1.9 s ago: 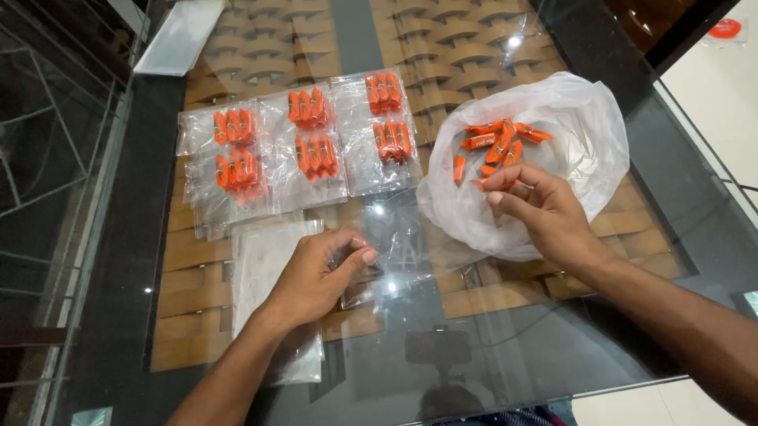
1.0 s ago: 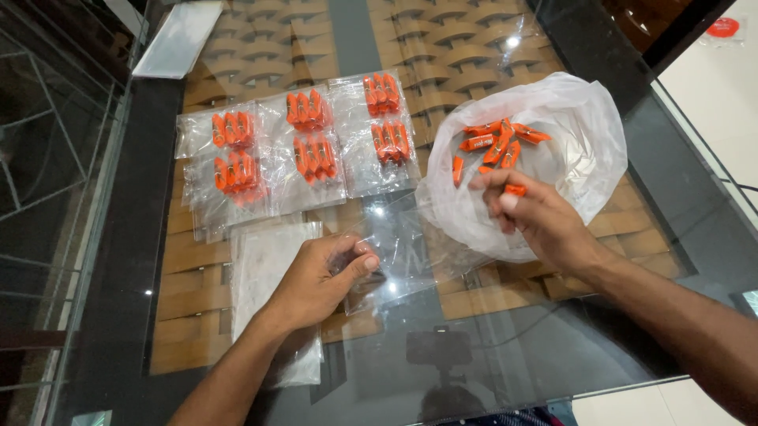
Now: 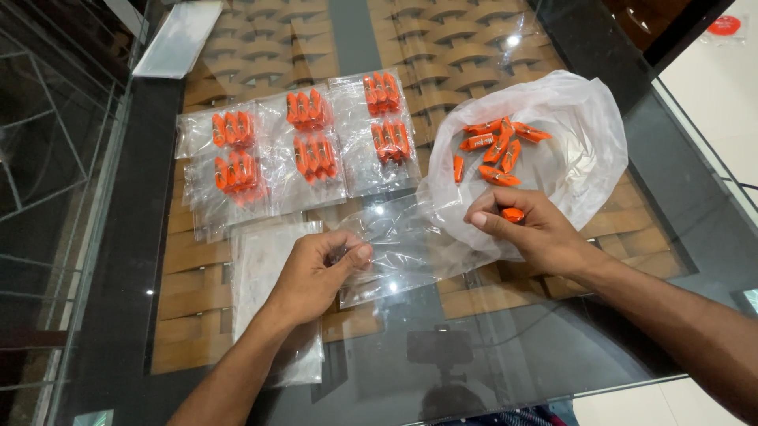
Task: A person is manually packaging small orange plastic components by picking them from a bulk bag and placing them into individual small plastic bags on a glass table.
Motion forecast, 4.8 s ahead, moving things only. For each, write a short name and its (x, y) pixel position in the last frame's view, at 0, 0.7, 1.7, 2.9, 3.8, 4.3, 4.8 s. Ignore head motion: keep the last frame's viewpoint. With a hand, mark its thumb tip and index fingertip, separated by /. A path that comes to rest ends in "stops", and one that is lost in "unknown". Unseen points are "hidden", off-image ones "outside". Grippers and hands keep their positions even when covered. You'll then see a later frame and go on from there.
left hand: (369, 250)/(371, 265) (375, 263)/(373, 262) (377, 260)/(370, 270) (376, 263)/(371, 270) (371, 254)/(371, 272) (375, 273)/(374, 274) (378, 276)/(376, 274)
right hand: (471, 214)/(469, 226) (474, 221)/(474, 220) (472, 210)/(470, 224) (473, 219)/(476, 233) (469, 219)/(474, 236) (469, 231)/(469, 229) (470, 224)/(477, 236)

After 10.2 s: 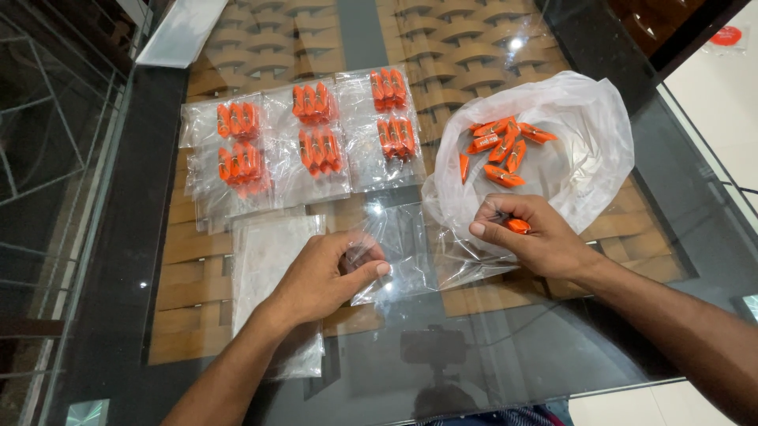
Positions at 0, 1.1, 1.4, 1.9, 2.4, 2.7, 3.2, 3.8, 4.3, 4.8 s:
small clear plastic bag: (425, 248) (425, 244) (424, 244) (421, 245) (422, 241) (421, 243) (420, 242) (418, 237) stops
left hand: (383, 271)/(383, 265) (376, 268)/(375, 268) (378, 268)/(375, 269) (385, 266)/(374, 255) (376, 256)/(374, 262) (378, 254)/(376, 266) (379, 270)/(373, 269) (386, 266)/(380, 267) (377, 246)/(375, 250) (367, 237)/(368, 246)
right hand: (475, 231)/(481, 241) (473, 234)/(471, 230) (472, 232)/(470, 229) (475, 224)/(479, 237) (478, 222)/(477, 234) (473, 227)/(470, 227) (476, 219)/(478, 234) (477, 218)/(476, 223) (472, 236)/(472, 214) (474, 231)/(472, 204)

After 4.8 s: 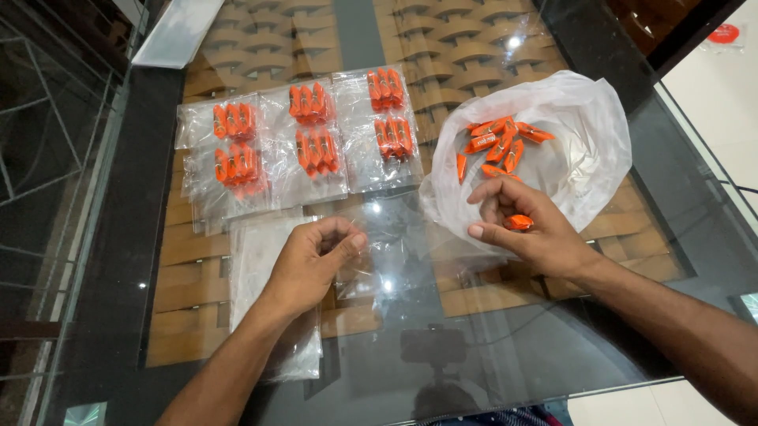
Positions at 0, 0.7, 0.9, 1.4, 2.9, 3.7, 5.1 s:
small clear plastic bag: (411, 239) (408, 237) (409, 236) (405, 234) (396, 231) (388, 228) (385, 225)
orange plastic clothespin: (519, 221) (514, 195) (513, 195) (508, 182) (504, 200) (511, 182) (515, 183)
right hand: (473, 231)/(470, 204) (525, 184)/(486, 176) (520, 181)/(490, 178) (513, 173)/(494, 175) (479, 208)/(478, 205) (512, 192)/(499, 173) (518, 188)/(503, 176)

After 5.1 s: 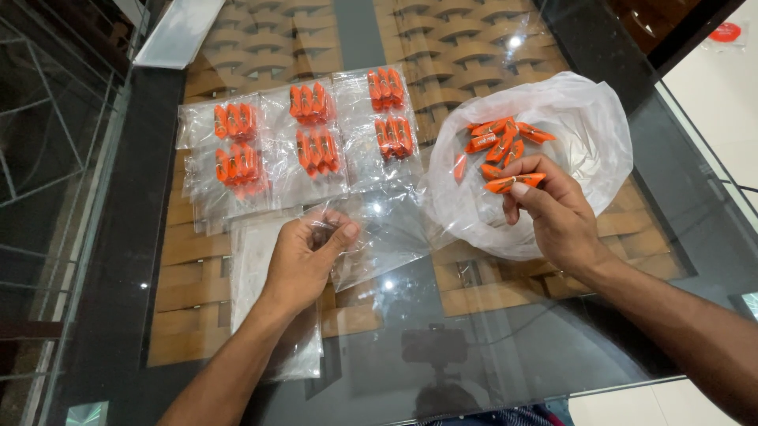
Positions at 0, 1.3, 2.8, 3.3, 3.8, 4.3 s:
orange plastic clothespin: (515, 182) (473, 219) (467, 225) (469, 224) (467, 224) (462, 229)
left hand: (360, 226)/(360, 238) (344, 217)/(345, 223) (364, 239)/(344, 202) stops
right hand: (518, 187)/(503, 175) (477, 232)/(462, 208) (472, 239)/(454, 215) (471, 239)/(457, 214) (470, 239)/(463, 214) (473, 238)/(463, 216)

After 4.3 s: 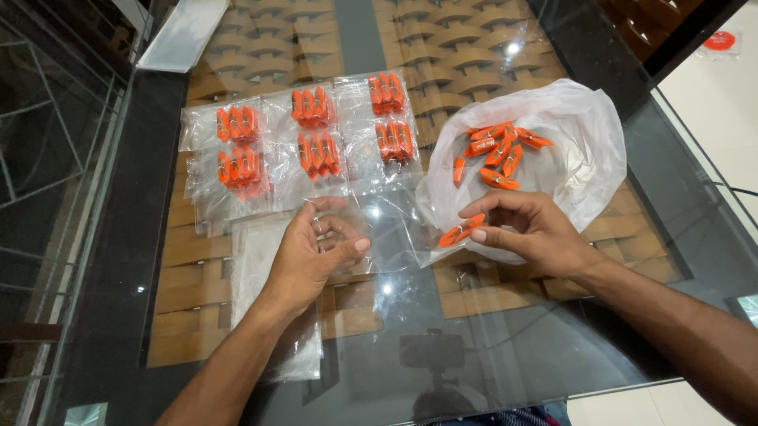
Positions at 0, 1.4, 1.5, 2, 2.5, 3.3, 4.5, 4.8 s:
left hand: (367, 242)/(343, 206) (366, 243)/(344, 205) (365, 244)/(342, 205) (364, 242)/(344, 207) (361, 241)/(347, 219) (359, 236)/(344, 220) (362, 233)/(349, 219) (365, 234)/(351, 224)

